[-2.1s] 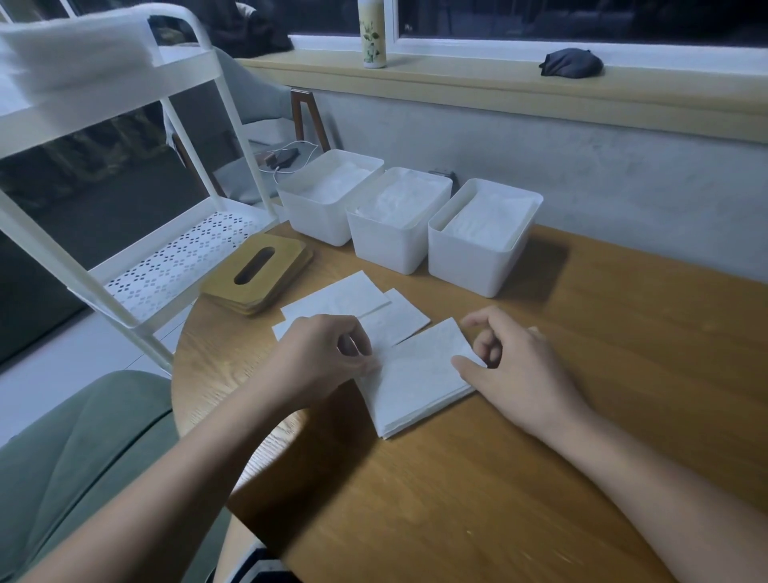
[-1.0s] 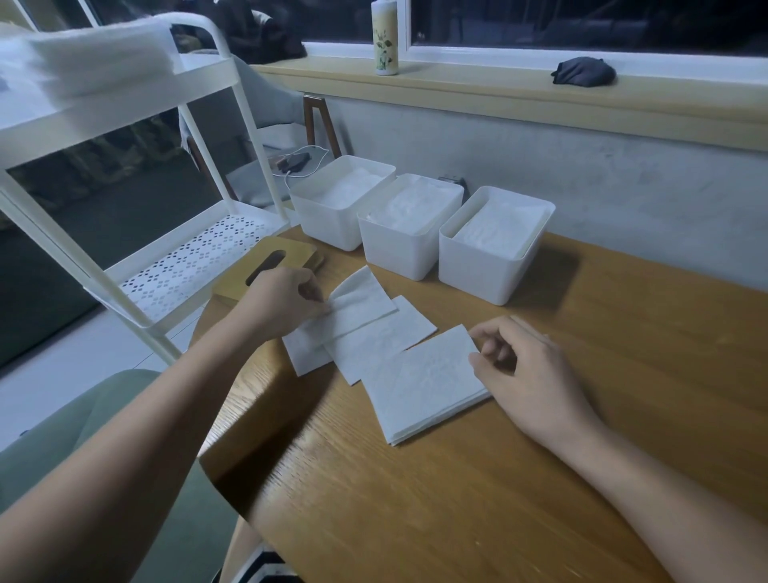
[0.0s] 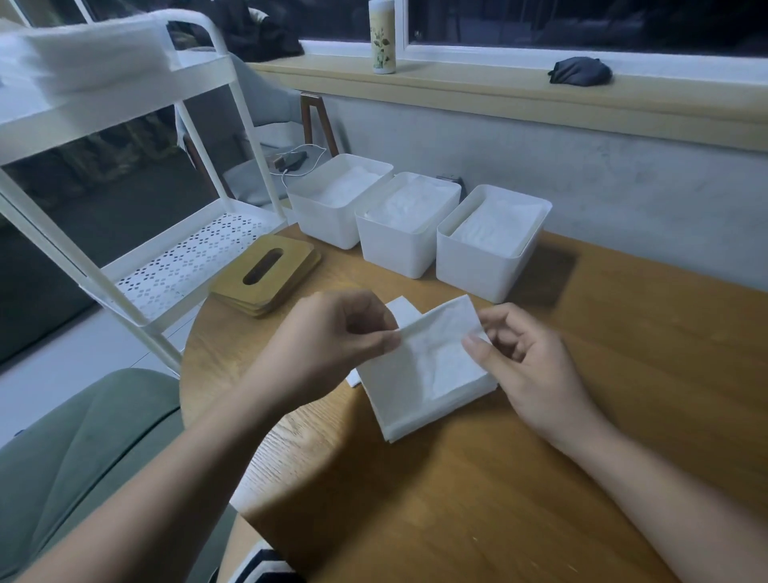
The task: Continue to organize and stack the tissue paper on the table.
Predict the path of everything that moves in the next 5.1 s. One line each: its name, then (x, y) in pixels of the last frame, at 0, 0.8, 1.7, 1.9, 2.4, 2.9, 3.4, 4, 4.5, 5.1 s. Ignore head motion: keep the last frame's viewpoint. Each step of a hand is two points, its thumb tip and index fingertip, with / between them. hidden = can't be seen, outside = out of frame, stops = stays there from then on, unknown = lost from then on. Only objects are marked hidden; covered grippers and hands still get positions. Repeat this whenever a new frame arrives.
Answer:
white tissue sheet: (424, 357) (423, 377) hidden hidden hidden hidden hidden hidden hidden hidden
white tissue sheet: (402, 310) (402, 310) (382, 334) (382, 316) (432, 341) (427, 377) hidden hidden hidden hidden
white tissue sheet: (307, 346) (307, 346) (307, 346) (307, 346) (307, 346) (307, 346) (307, 346) (341, 335) (348, 324) (435, 327)
left hand: (394, 337)/(387, 340) (389, 355)/(377, 351) (347, 320)/(341, 319) (352, 302)/(349, 303) (397, 314)/(390, 320) (393, 352)/(385, 355) (369, 346)/(357, 345) (322, 321)/(309, 314) (323, 307)/(317, 306) (401, 311)/(400, 295)
right hand: (469, 338)/(467, 326) (473, 357)/(473, 332) (474, 350)/(473, 340) (474, 348)/(474, 338) (475, 329)/(475, 326) (463, 358)/(469, 332) (476, 358)/(477, 338) (477, 352)/(478, 341) (478, 345)/(477, 333) (464, 337)/(479, 299)

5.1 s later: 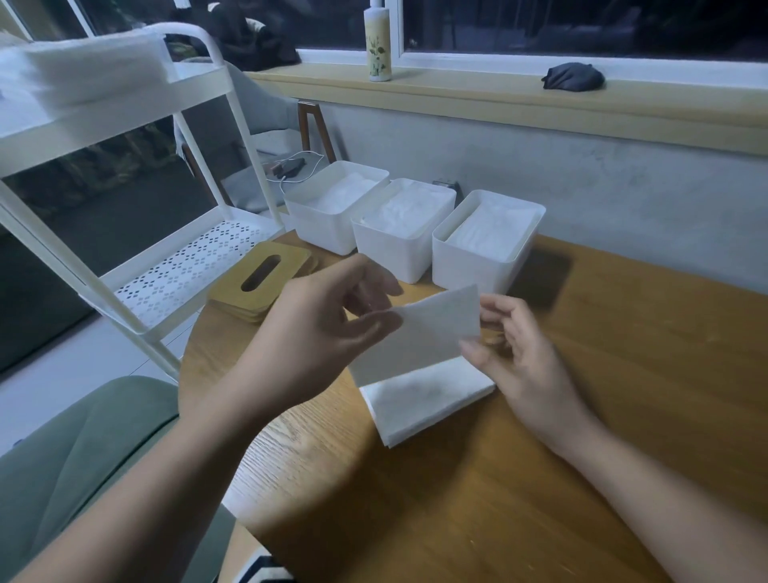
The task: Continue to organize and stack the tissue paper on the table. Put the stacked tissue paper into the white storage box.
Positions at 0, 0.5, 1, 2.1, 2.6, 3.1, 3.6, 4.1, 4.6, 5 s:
stack of white tissues: (426, 396) (422, 386) (422, 387) (412, 363) (403, 358) (341, 208) (337, 181) (343, 194) (343, 197) (340, 189)
white tissue sheet: (415, 335) (420, 380) hidden hidden hidden hidden hidden hidden hidden hidden
left hand: (396, 317)/(394, 301) (400, 362)/(393, 340) (388, 359)/(375, 354) (403, 371)/(386, 350) (383, 342)/(374, 327) (311, 209)/(308, 207) (317, 180)/(312, 175) (333, 205)/(333, 190) (335, 210)/(335, 194) (255, 120)/(251, 124)
right hand: (460, 341)/(474, 303) (464, 360)/(468, 335) (462, 353)/(472, 345) (437, 372)/(441, 338) (444, 365)/(446, 356) (373, 185)/(380, 173) (358, 165)/(366, 161) (345, 196)/(345, 182) (344, 212)/(344, 188) (290, 111)/(291, 110)

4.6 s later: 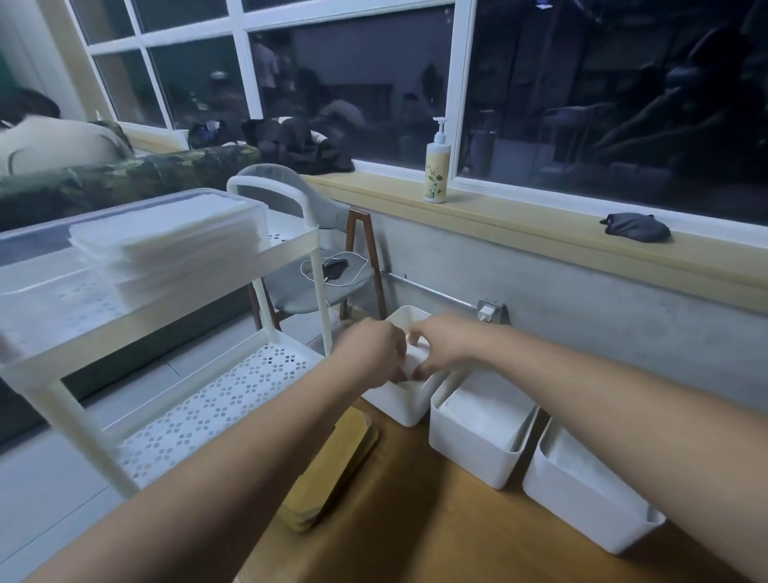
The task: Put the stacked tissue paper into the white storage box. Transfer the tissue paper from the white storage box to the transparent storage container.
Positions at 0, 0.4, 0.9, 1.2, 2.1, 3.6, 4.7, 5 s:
bunch of white tissues: hidden hidden (165, 216) (163, 215) (161, 189) (534, 330) (587, 425) (591, 425)
left hand: (402, 370)/(403, 349) (346, 295)/(339, 297) (162, 172)/(160, 174) (142, 208)/(130, 210) (123, 171)/(113, 158) (535, 293)/(526, 278) (581, 414)/(570, 393) (578, 410)/(575, 396)
right hand: (414, 376)/(413, 341) (382, 284)/(381, 278) (231, 174)/(230, 179) (196, 171)/(193, 178) (190, 170)/(203, 160) (567, 285)/(558, 266) (597, 379)/(597, 365) (608, 383)/(606, 364)

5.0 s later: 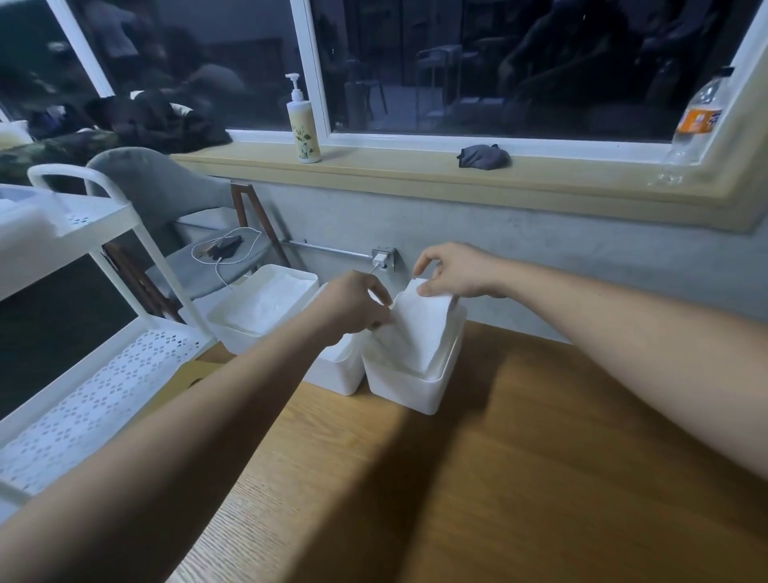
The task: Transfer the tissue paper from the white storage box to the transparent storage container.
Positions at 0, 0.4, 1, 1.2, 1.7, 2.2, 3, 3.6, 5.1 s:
bunch of white tissues: (416, 327) (418, 338) (426, 349) (423, 340) (416, 341) stops
bunch of white tissues: hidden hidden hidden hidden outside outside outside outside (335, 327)
left hand: (389, 316)/(388, 306) (398, 325)/(396, 306) (421, 357)/(429, 338) (407, 339)/(411, 319) (120, 223)/(127, 211) outside outside outside (331, 328)/(325, 318)
right hand: (417, 290)/(418, 276) (420, 301)/(415, 281) (436, 343)/(422, 322) (422, 325)/(415, 306) (223, 233)/(218, 229) outside (3, 218)/(23, 210) (31, 112)/(19, 98) (334, 332)/(331, 317)

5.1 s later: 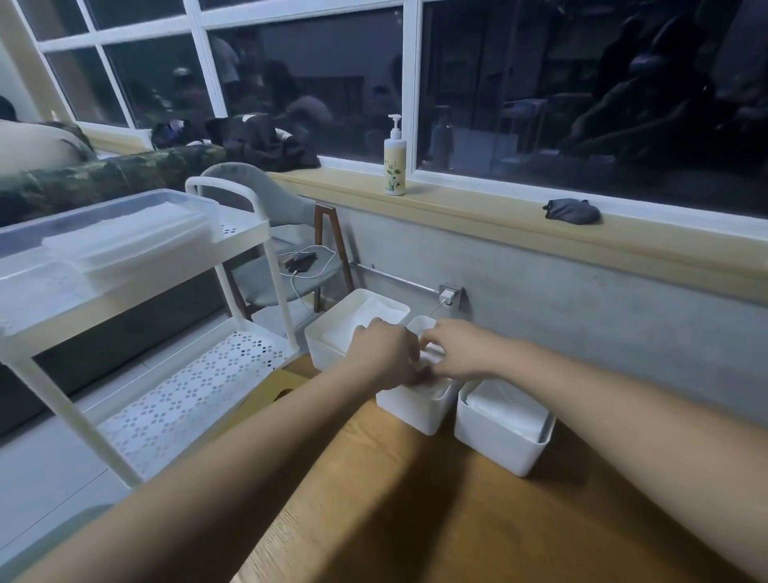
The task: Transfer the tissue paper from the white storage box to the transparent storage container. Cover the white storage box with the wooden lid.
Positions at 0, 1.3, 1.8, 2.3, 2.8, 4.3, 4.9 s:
bunch of white tissues: (126, 231) (122, 225) (107, 214) (94, 147) (294, 236) (351, 337) (361, 319)
slotted wooden lid: (270, 394) (270, 394) (270, 394) (270, 394) (270, 394) (270, 394) (274, 411)
left hand: (425, 364)/(417, 352) (98, 229)/(85, 230) (87, 221)/(77, 210) (44, 115)/(35, 101) (250, 219)/(254, 215) (272, 378)/(272, 365) (272, 406)/(249, 390)
right hand: (425, 368)/(421, 351) (169, 212)/(197, 216) (153, 220)/(180, 223) (155, 151)/(154, 142) (323, 220)/(329, 222) (347, 351)/(354, 325) (314, 383)/(304, 364)

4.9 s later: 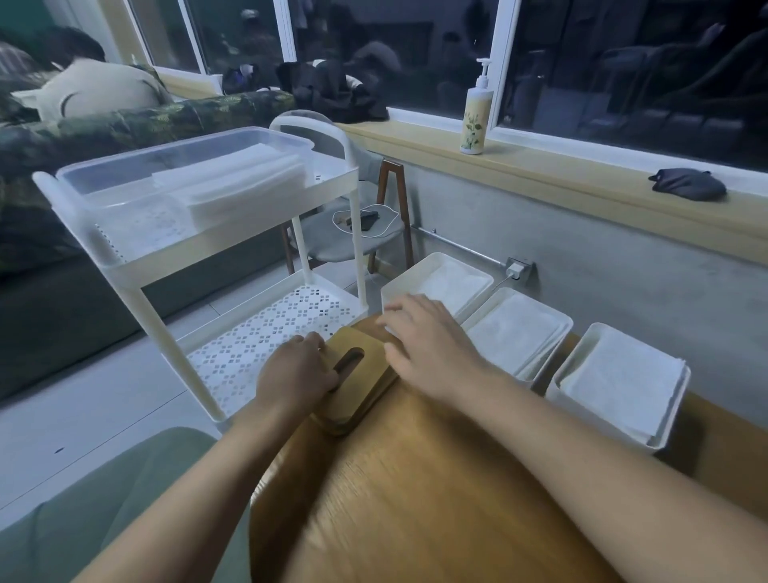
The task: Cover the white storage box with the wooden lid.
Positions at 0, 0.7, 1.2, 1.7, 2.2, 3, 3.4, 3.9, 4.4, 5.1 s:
slotted wooden lid: (346, 368) (343, 316) (432, 273) (436, 274) (500, 291) (562, 317) (622, 366) (617, 375) (603, 372) (599, 372)
slotted wooden lid: (352, 377) (346, 327) (442, 281) (453, 281) (531, 301) (589, 357) (589, 357) (589, 357) (562, 339) (568, 344)
slotted wooden lid: (356, 386) (349, 334) (433, 292) (440, 292) (415, 280) stops
left hand: (345, 363)/(322, 344) (332, 323)/(314, 288) (434, 277)/(407, 250) (432, 276)/(410, 243) (500, 294)/(464, 256) (543, 308)/(516, 275) (622, 362)/(588, 323) (613, 359)/(584, 334) (507, 318)/(498, 302) (504, 326)/(506, 314)
right hand: (394, 345)/(384, 325) (386, 350)/(361, 324) (501, 302)/(464, 285) (537, 287)/(504, 268) (574, 287)/(545, 269) (652, 309)/(619, 291) (663, 348)/(656, 334) (650, 364)/(647, 345) (630, 358)/(632, 340) (636, 351)/(622, 328)

